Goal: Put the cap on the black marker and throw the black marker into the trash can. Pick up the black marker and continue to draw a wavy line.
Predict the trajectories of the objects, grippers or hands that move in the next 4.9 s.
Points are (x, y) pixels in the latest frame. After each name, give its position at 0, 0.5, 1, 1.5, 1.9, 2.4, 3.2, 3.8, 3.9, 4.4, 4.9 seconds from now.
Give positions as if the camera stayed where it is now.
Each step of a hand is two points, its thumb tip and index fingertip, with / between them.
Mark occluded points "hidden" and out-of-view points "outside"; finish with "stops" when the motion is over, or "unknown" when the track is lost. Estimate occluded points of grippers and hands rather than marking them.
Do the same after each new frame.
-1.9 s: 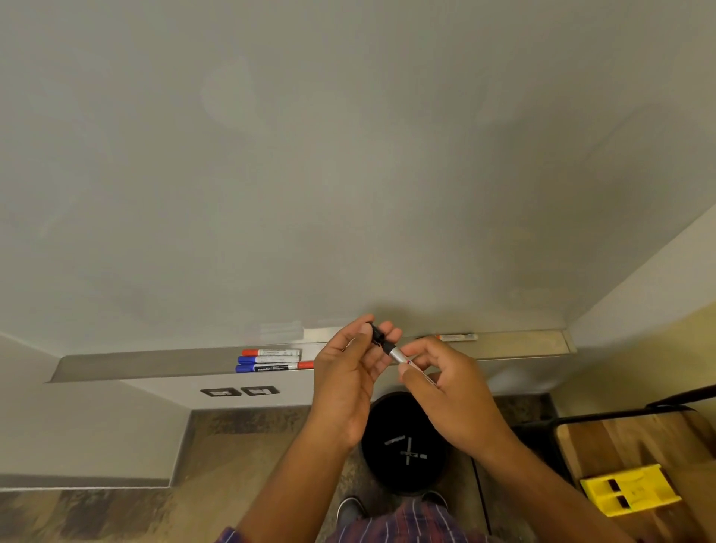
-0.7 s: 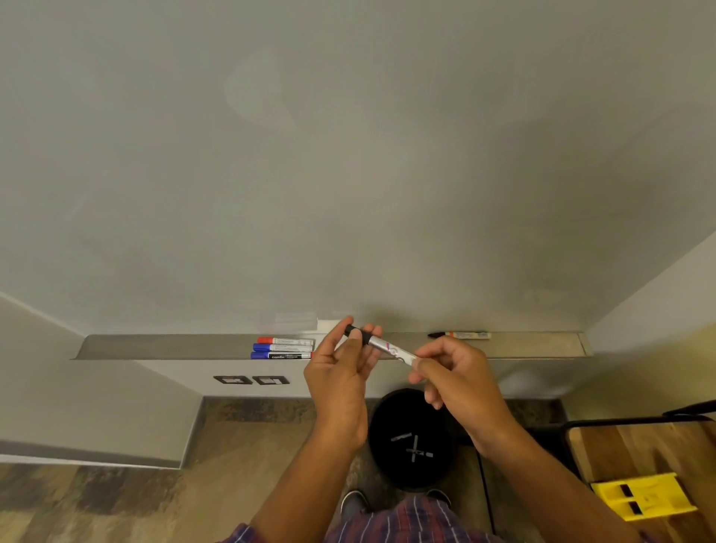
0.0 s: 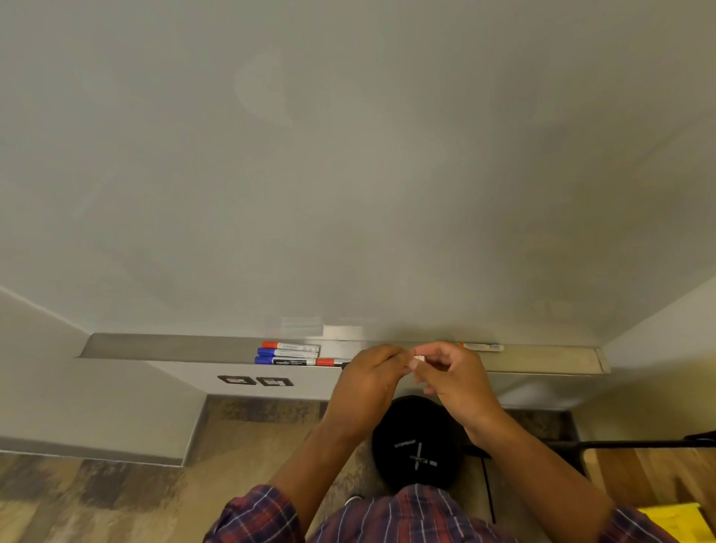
black-capped white marker: (386, 360) (353, 342) (349, 345) (350, 345) (348, 346) (348, 346) (348, 346) hidden hidden hidden hidden
black Artline 500 marker: (474, 347) (474, 347) (474, 347) (474, 347) (469, 348) (470, 364) (454, 327) (645, 27) outside hidden hidden
left hand: (406, 368)/(410, 353) (355, 370)/(371, 358) (354, 369)/(365, 357) (356, 370)/(366, 358) (380, 371)/(372, 349) (381, 373)/(374, 350) (403, 346)/(391, 316) (379, 82)/(359, 1) outside unknown
right hand: (413, 357)/(410, 353) (419, 387)/(428, 357) (422, 395)/(428, 357) (424, 388)/(427, 363) (477, 368)/(466, 349) (483, 377)/(462, 359) (448, 327)/(447, 316) (676, 29)/outside outside unknown

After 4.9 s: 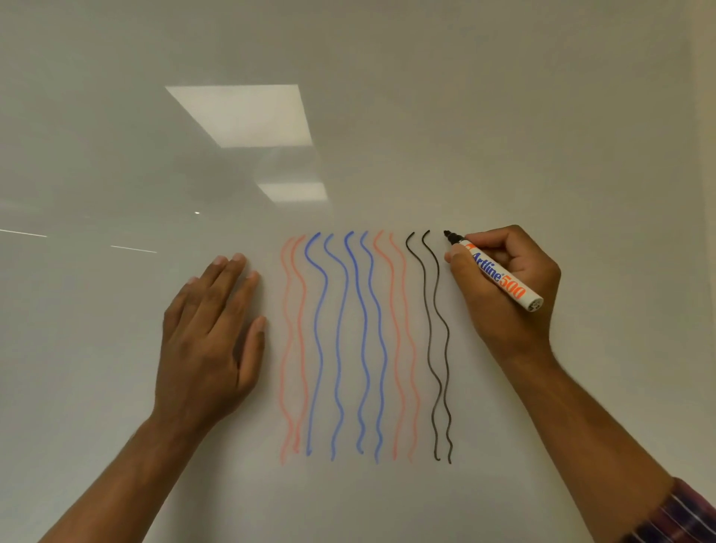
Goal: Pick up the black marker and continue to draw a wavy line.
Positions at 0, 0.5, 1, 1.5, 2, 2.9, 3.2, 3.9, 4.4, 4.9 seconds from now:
black Artline 500 marker: (493, 271) (497, 299) (525, 462) (549, 394) (498, 265) (521, 478) (514, 520) outside outside outside
left hand: (252, 317)/(244, 274) (250, 316)/(243, 272) (252, 318)/(244, 274) (251, 320)/(245, 276) (251, 320)/(244, 275) (250, 320)/(244, 276) (252, 321)/(246, 278) (279, 501)/(285, 461) outside outside
right hand: (458, 248)/(469, 246) (458, 284)/(466, 283) (477, 429)/(485, 423) (501, 351)/(504, 357) (463, 244)/(470, 246) (472, 445)/(483, 436) (472, 481)/(485, 486) outside outside outside

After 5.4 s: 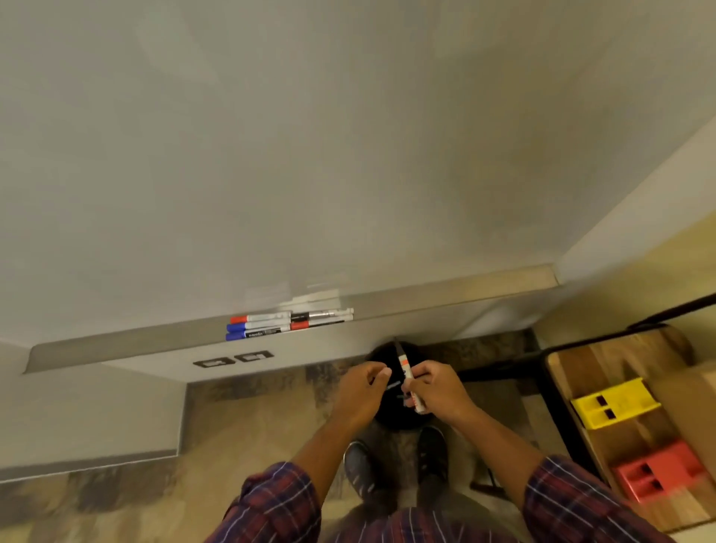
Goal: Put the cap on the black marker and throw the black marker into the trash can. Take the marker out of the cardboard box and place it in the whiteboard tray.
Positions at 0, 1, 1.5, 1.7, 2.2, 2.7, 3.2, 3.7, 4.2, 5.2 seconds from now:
left hand: (386, 370)/(388, 368) (387, 391)/(380, 368) (412, 386)/(409, 357) (446, 377)/(443, 346) (637, 383)/(627, 349) outside outside outside outside outside
right hand: (405, 383)/(408, 382) (409, 400)/(427, 372) (428, 391)/(450, 357) (462, 384)/(490, 351) (657, 401)/outside outside outside outside outside outside

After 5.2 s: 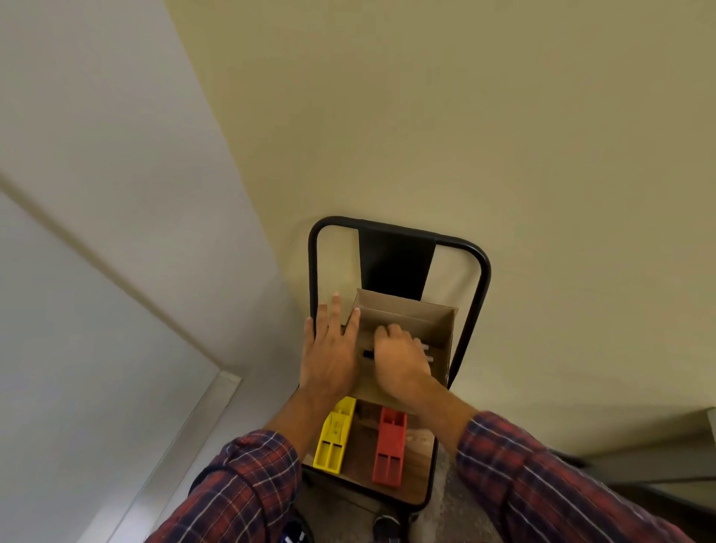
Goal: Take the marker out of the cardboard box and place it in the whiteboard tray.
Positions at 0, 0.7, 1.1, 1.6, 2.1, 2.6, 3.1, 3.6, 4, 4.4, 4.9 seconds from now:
blue-capped white marker: (409, 344) (391, 347) (394, 350) (396, 321) (327, 352) (197, 478) outside outside outside outside outside
black-capped white marker: hidden hidden hidden (387, 328) (328, 358) (209, 489) outside outside outside outside outside
black-capped white marker: hidden hidden hidden (386, 341) (316, 361) (196, 492) outside outside outside outside outside
left hand: (357, 349)/(353, 305) (367, 354)/(359, 307) (361, 353)/(356, 307) (363, 341)/(350, 295) (314, 348)/(330, 353) (192, 474)/(220, 459) outside outside outside outside outside
right hand: (377, 363)/(378, 332) (399, 365)/(403, 345) (394, 357)/(395, 352) (382, 338)/(386, 333) (314, 364)/(304, 364) (204, 478)/(188, 486) outside outside outside outside outside

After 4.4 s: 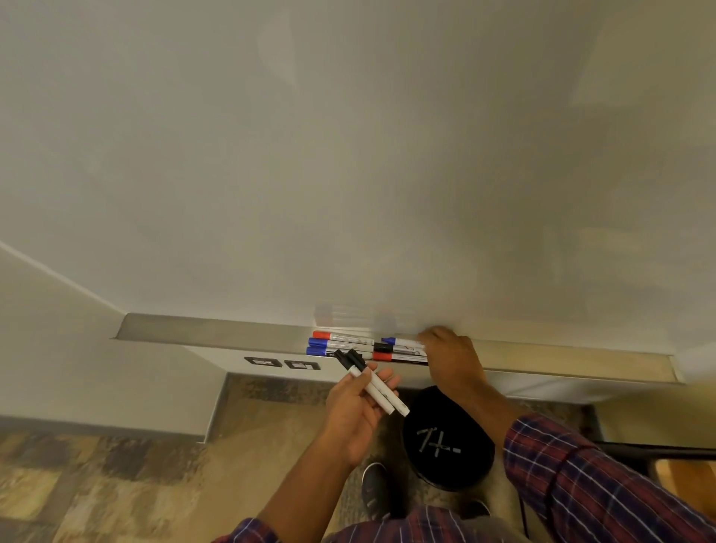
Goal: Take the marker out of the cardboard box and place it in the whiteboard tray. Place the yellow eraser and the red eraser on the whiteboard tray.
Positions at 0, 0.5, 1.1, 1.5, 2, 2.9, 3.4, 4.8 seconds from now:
black-capped white marker: (378, 383) (414, 376) (470, 362) stops
black-capped white marker: (365, 382) (409, 378) (440, 389) (442, 389) (460, 372) (483, 358) (486, 358) hidden
left hand: (367, 375)/(377, 369) (409, 366)/(421, 362) (431, 381)/(434, 372) (430, 382)/(435, 374) (448, 368)/(461, 361) (460, 389)/(434, 347) (456, 392)/(435, 347) outside
right hand: (431, 355)/(419, 339) (425, 375)/(425, 376) (490, 368)/(483, 366) (501, 369)/(481, 362) (463, 389)/(459, 389) (510, 370)/(491, 356) (507, 363)/(495, 353) outside

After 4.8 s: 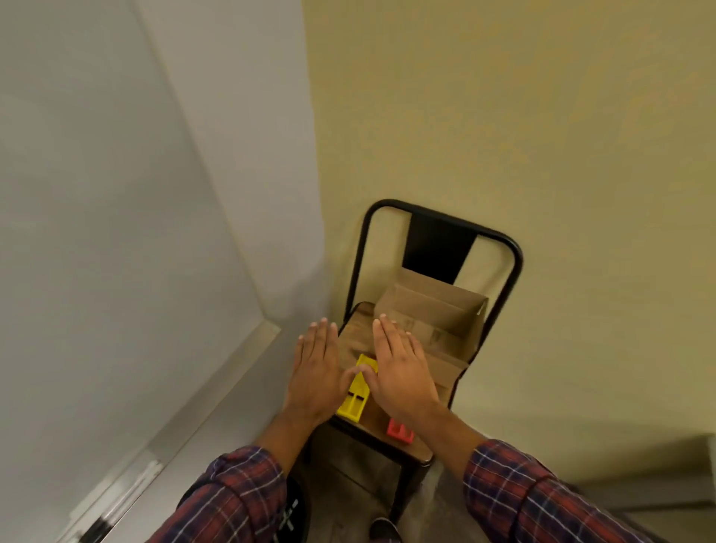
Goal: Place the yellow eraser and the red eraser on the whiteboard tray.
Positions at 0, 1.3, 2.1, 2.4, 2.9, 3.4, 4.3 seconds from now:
yellow eraser: (358, 390) (358, 390) (358, 390) (358, 390) (358, 390) (370, 370) (344, 384)
left hand: (360, 364)/(331, 333) (401, 343)/(397, 318) (398, 337)/(391, 325) (401, 356)/(399, 324) (398, 361)/(397, 320) (377, 380)/(354, 351) (337, 407)/(327, 386)
right hand: (359, 361)/(378, 321) (455, 329)/(461, 330) (454, 311)/(460, 300) (442, 324)/(448, 308) (425, 348)/(442, 325) (426, 349)/(446, 319) (361, 393)/(350, 352)

